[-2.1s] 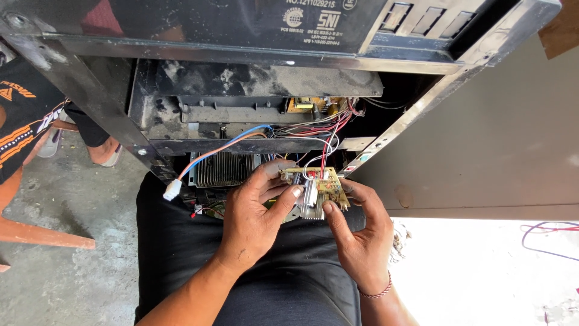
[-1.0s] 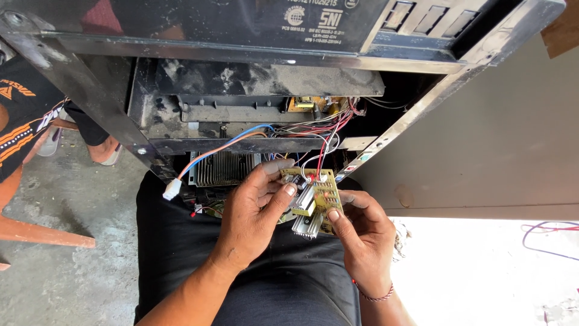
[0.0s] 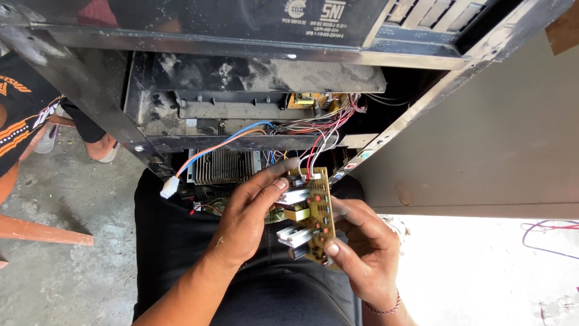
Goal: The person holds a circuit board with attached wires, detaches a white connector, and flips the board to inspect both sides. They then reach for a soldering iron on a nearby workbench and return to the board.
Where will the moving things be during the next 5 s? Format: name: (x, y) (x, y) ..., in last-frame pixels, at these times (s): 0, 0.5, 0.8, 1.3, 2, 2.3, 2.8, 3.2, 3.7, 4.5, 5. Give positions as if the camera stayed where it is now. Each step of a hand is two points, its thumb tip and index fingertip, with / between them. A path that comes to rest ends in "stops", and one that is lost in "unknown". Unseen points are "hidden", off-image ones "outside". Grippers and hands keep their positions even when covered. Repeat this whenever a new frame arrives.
green and yellow circuit board with wires: (310, 215) (302, 206) (298, 213) (303, 226) (303, 217) (305, 212) (295, 212) (295, 213) (299, 211) (300, 205) (315, 205)
left hand: (283, 183)/(298, 162) (273, 180)/(285, 154) (271, 192)/(279, 168) (280, 206)/(287, 183) (269, 194)/(280, 170) (277, 201)/(277, 172) (303, 206)/(301, 164) (278, 193)/(311, 182) (279, 194)/(305, 179) (318, 226)/(288, 168) (329, 232)/(296, 184)
right hand: (330, 243)/(331, 200) (323, 228)/(326, 197) (326, 227)/(326, 194) (333, 230)/(319, 194) (332, 232)/(318, 198) (331, 231)/(323, 199) (303, 244)/(306, 203) (324, 216)/(329, 186) (325, 214)/(332, 185) (323, 179)/(318, 154) (316, 181)/(296, 163)

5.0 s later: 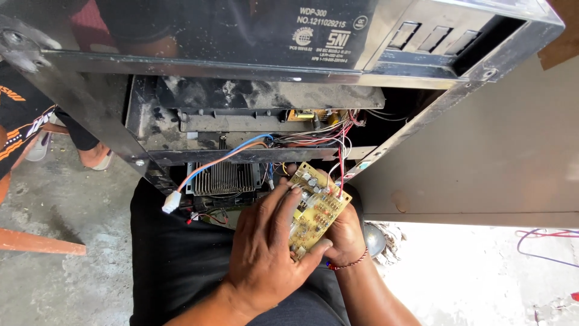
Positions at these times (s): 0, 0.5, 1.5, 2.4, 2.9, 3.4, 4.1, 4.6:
green and yellow circuit board with wires: (314, 212) (315, 208) (314, 222) (307, 223) stops
left hand: (329, 238)/(296, 192) (332, 241)/(309, 201) (295, 214)/(311, 182) (291, 206)/(308, 186) (296, 209)/(311, 197) (300, 206)/(320, 194) (298, 205)/(314, 193) (297, 202)/(316, 192)
right hand: (315, 188)/(294, 170) (321, 185)/(291, 175) (334, 197)/(339, 188) (346, 208)/(349, 180) (343, 208)/(340, 186) (340, 203)/(337, 185) (341, 204)/(339, 186) (344, 207)/(341, 187)

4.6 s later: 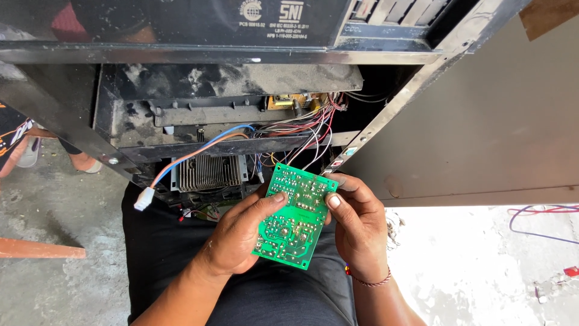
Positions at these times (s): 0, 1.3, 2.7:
right hand: (331, 198)/(328, 178) (330, 194)/(334, 172) (326, 182)/(329, 180)

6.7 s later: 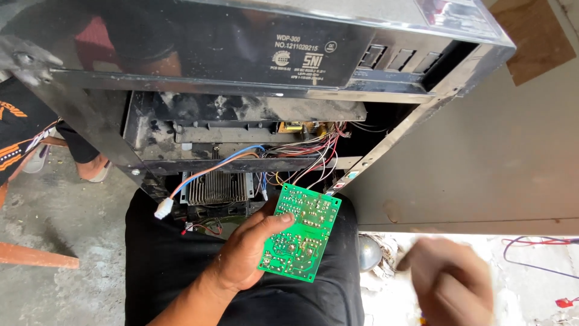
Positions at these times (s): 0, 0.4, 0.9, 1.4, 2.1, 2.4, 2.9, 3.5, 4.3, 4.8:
green and yellow circuit board with wires: (300, 233) (300, 224) (303, 215) (308, 225) (300, 212) (301, 204) (303, 198) (305, 200) (304, 194) (303, 193)
left hand: (289, 217)/(305, 209) (298, 225)/(299, 198) (299, 231)/(299, 195) (321, 255)/(298, 196) (288, 226)/(286, 182) (283, 212)/(287, 183) (280, 216)/(276, 187) (167, 175)/(96, 150) (163, 178)/(94, 139) (162, 182)/(92, 138)
right hand: (397, 253)/(389, 211) (323, 217)/(323, 197) (319, 211)/(327, 187) (312, 212)/(314, 184) (315, 209)/(328, 187) (318, 209)/(329, 188) (327, 207)/(334, 189) (334, 197)/(336, 189) (334, 197)/(336, 186) (334, 197)/(337, 184)

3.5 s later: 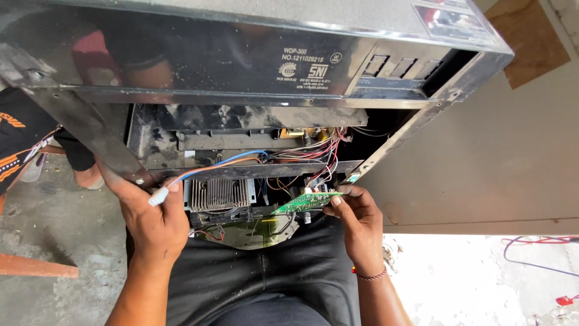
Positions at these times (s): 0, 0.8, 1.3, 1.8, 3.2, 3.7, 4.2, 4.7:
green and yellow circuit board with wires: (308, 202) (306, 196) (306, 195) (307, 192) (310, 191) (320, 193) (320, 199) (320, 204)
black water dispenser with open back: (268, 133) (262, 128) (263, 126) (265, 124) (276, 123) (293, 113) stops
left hand: (171, 179)/(101, 156) (167, 183)/(99, 145) (167, 187)/(97, 144) (170, 186)/(103, 146) (176, 193)/(110, 142) outside outside outside
right hand: (337, 199)/(338, 191) (337, 198)/(338, 187) (336, 198)/(339, 186) (336, 199)/(338, 187) (340, 199)/(342, 187) (349, 198)/(351, 186) unknown

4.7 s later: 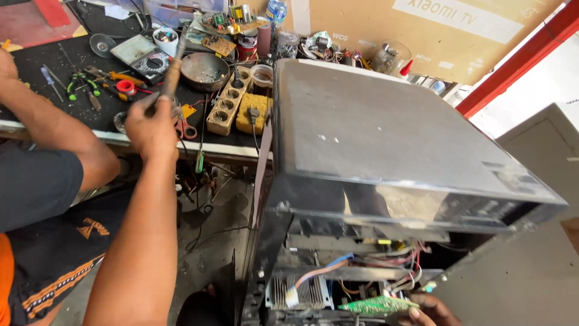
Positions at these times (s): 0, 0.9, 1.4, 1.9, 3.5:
green and yellow circuit board with wires: (378, 305) (383, 318) (401, 325) outside (412, 315)
wooden-handled soldering iron: (171, 77) outside outside outside outside
left hand: (163, 98)/(158, 93) outside outside outside (33, 277)/(36, 269)
right hand: (412, 315)/(411, 300) (421, 322)/(416, 313) (442, 325)/(429, 314) outside/(415, 313) (447, 308)/(437, 300)

